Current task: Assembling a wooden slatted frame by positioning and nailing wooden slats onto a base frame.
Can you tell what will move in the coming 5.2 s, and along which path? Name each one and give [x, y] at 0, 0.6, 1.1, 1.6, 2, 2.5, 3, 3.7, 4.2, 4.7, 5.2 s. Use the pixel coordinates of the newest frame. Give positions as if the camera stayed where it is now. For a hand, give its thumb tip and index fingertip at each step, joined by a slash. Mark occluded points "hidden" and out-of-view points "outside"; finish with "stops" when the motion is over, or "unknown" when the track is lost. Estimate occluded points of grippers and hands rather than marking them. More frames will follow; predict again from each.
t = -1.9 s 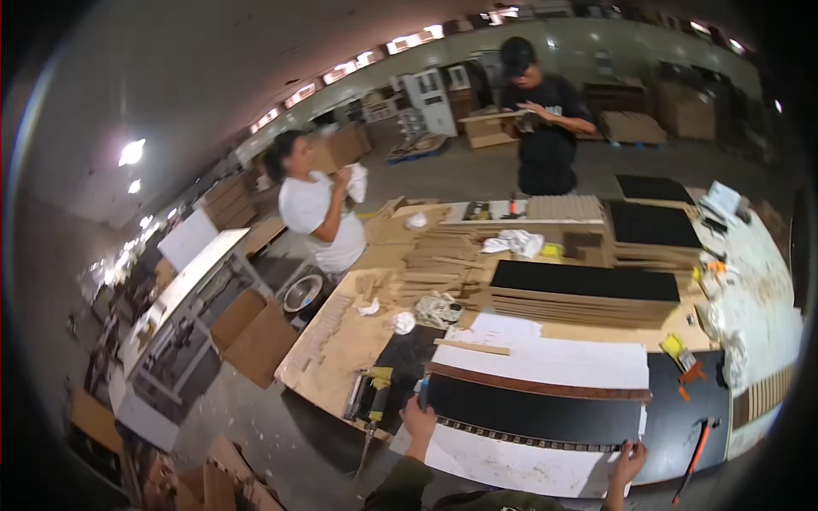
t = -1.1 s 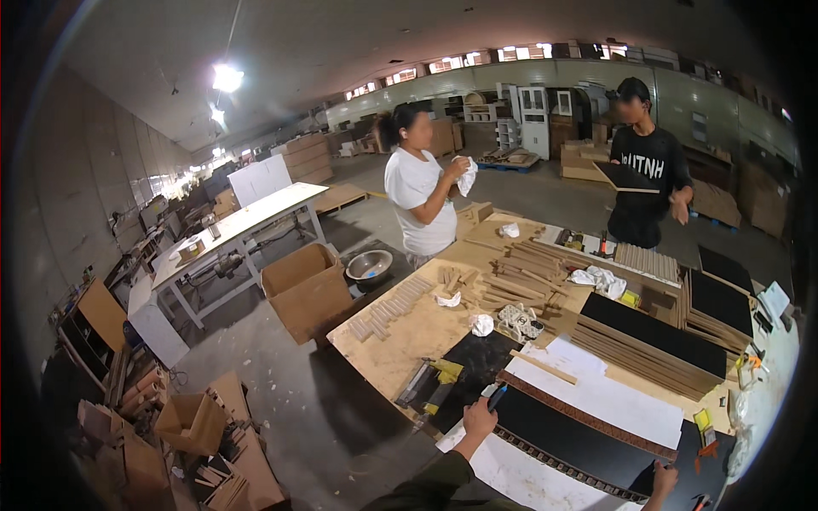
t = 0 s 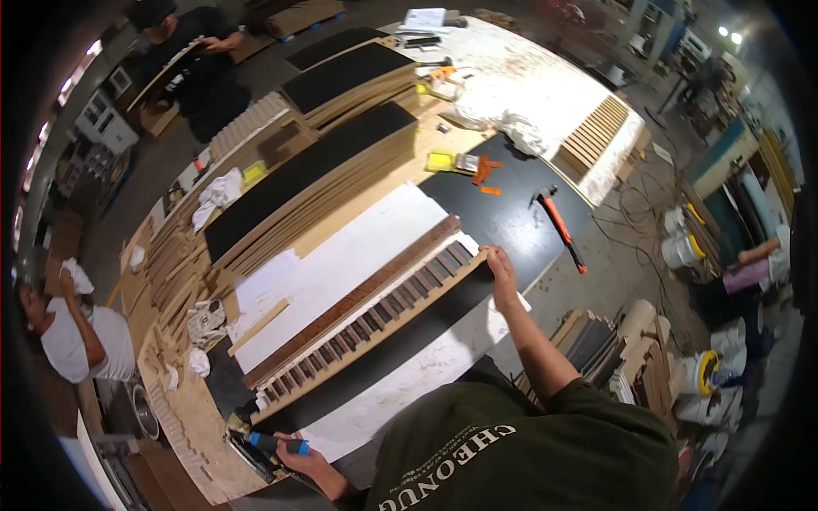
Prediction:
wooden slatted panel with black backing: [377, 339] [426, 387] [416, 373] [417, 362] [423, 361] [459, 346] [477, 344] [477, 344] [472, 344] [459, 349] [461, 349]
blue utility knife: [275, 443] [278, 477] [282, 448] [273, 442] [280, 437] [437, 344] stops
left hand: [276, 443]/[276, 436] [304, 477]/[287, 474] [300, 455]/[293, 458] [294, 449]/[285, 454] [296, 449]/[284, 451] [435, 308]/[430, 290] [484, 283]/[489, 276] [485, 282]/[485, 279] [472, 277]/[468, 266] [456, 278]/[451, 276] [464, 279]/[454, 277]
right hand: [491, 255]/[482, 254] [536, 298]/[523, 298] [523, 310]/[522, 299] [516, 310]/[516, 304] [519, 308]/[516, 300] [518, 319]/[515, 309] stops

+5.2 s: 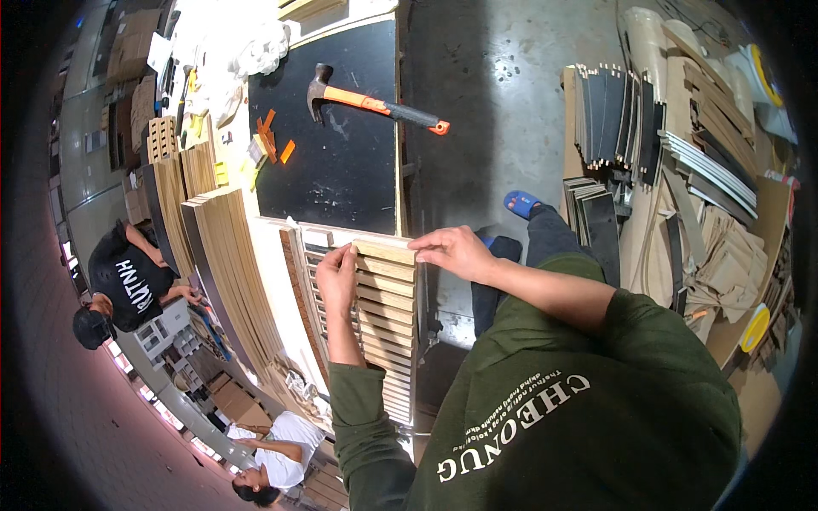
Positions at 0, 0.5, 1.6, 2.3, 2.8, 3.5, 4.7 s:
left hand: [352, 250]/[350, 247] [353, 248]/[350, 246] [348, 265]/[349, 253] [350, 273]/[350, 260] [354, 260]/[350, 243] stops

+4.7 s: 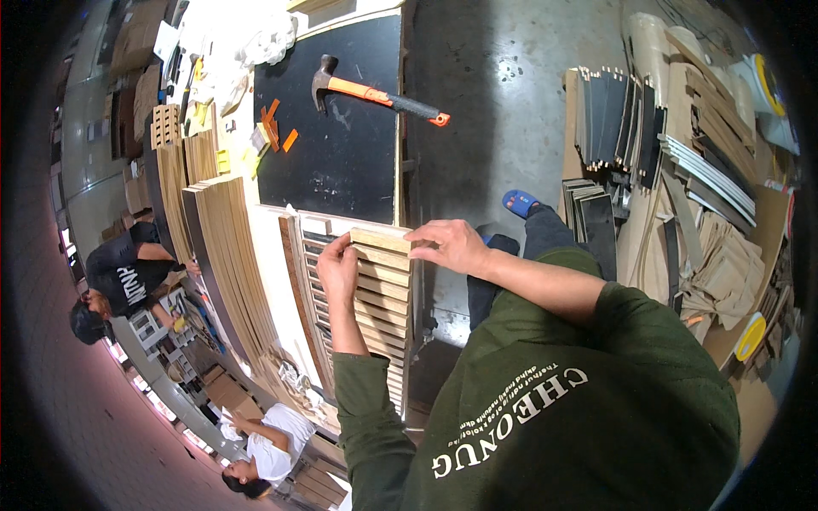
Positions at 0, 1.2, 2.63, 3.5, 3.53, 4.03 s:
wooden slatted panel with black backing: [381, 323] [388, 331] [389, 326] [399, 308] [399, 308] [389, 323]
left hand: [349, 250]/[347, 236] [378, 343]/[356, 345] [370, 355]/[345, 363] stops
right hand: [413, 256]/[411, 238] [425, 333]/[388, 311] [412, 314]/[379, 290] unknown

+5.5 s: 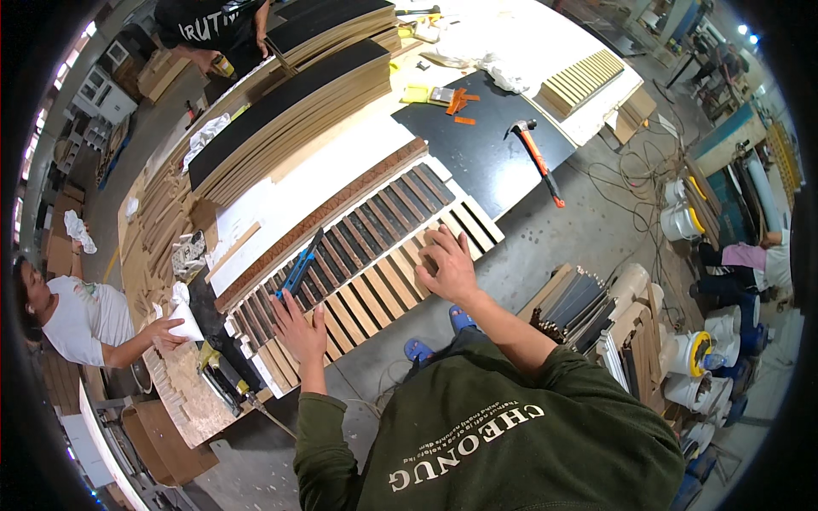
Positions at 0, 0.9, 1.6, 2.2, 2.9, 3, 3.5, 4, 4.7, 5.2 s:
right hand: [422, 268]/[425, 254] [443, 291]/[442, 277] [473, 266]/[480, 244] [497, 236]/[492, 229] [497, 244]/[497, 235] [500, 233]/[505, 221] [480, 225]/[483, 218] [489, 227]/[490, 223] [495, 235]/[492, 233] [494, 235]/[491, 235]

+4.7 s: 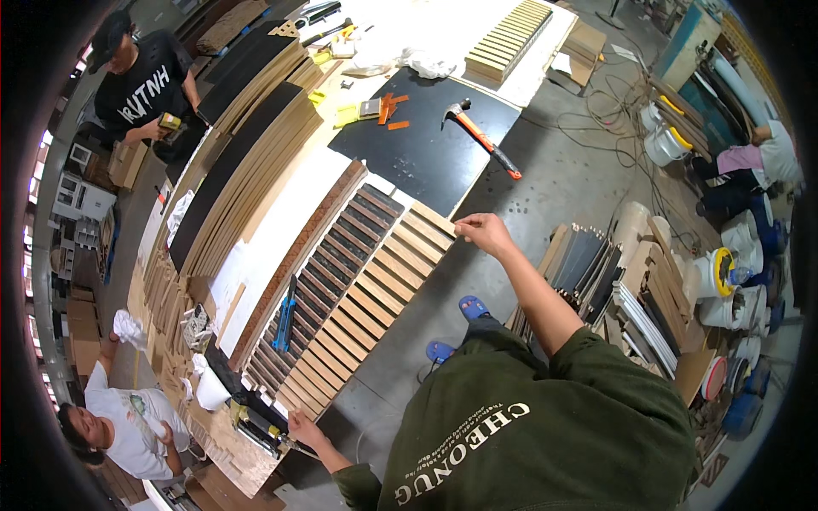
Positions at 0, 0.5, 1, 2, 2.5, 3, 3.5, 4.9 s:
wooden slatted panel with black backing: [369, 308] [370, 308] [372, 320] [353, 308] [352, 308] [370, 324] [374, 320] [389, 288]
left hand: [296, 411]/[298, 413] [296, 410]/[300, 413] [299, 415]/[294, 414] [277, 430]/[271, 417] [278, 428]/[263, 418] [275, 421]/[284, 429] [286, 405]/[290, 413] [395, 212]/[386, 210]
right hand: [459, 228]/[458, 226] [459, 229]/[458, 229] [466, 237]/[464, 237] [438, 214]/[429, 194] [438, 206]/[425, 192] [441, 220]/[448, 211] [435, 222]/[433, 204] [453, 248]/[440, 266]

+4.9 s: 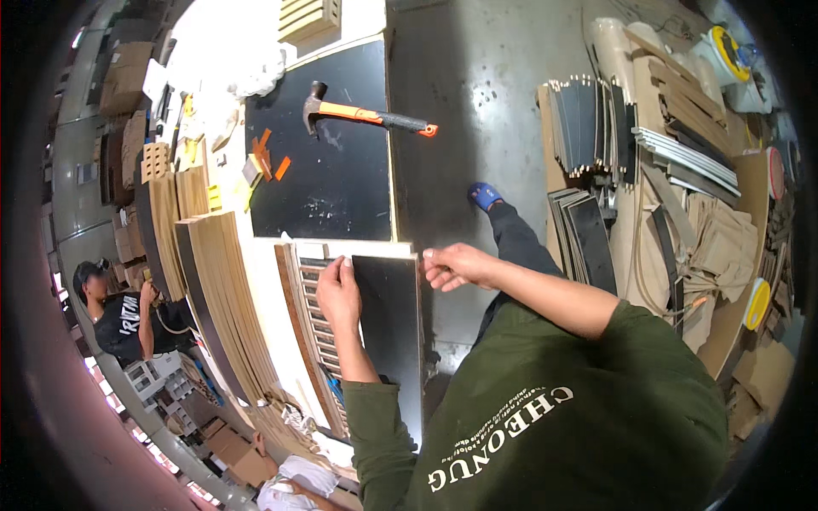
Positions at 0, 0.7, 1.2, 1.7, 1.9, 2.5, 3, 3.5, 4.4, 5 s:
wooden slatted panel with black backing: [390, 335] [386, 312] [382, 309] [383, 314] [382, 310] [383, 314] [387, 319] [383, 311] [396, 346] [399, 344]
left hand: [344, 262]/[338, 258] [353, 272]/[356, 285] [350, 274]/[353, 285] [355, 277]/[356, 286] [352, 275]/[356, 282] [349, 276]/[355, 285] [367, 297]/[340, 286] [416, 311]/[355, 288] [415, 428]/[405, 437] [414, 429]/[412, 432]
right hand: [424, 253]/[425, 273] [424, 280]/[426, 301] [422, 280]/[424, 300] [425, 287]/[426, 303] [424, 284]/[426, 302] [427, 286]/[428, 305] [425, 281]/[428, 305] [428, 275]/[424, 277] [418, 244]/[405, 232] [409, 244]/[404, 233]

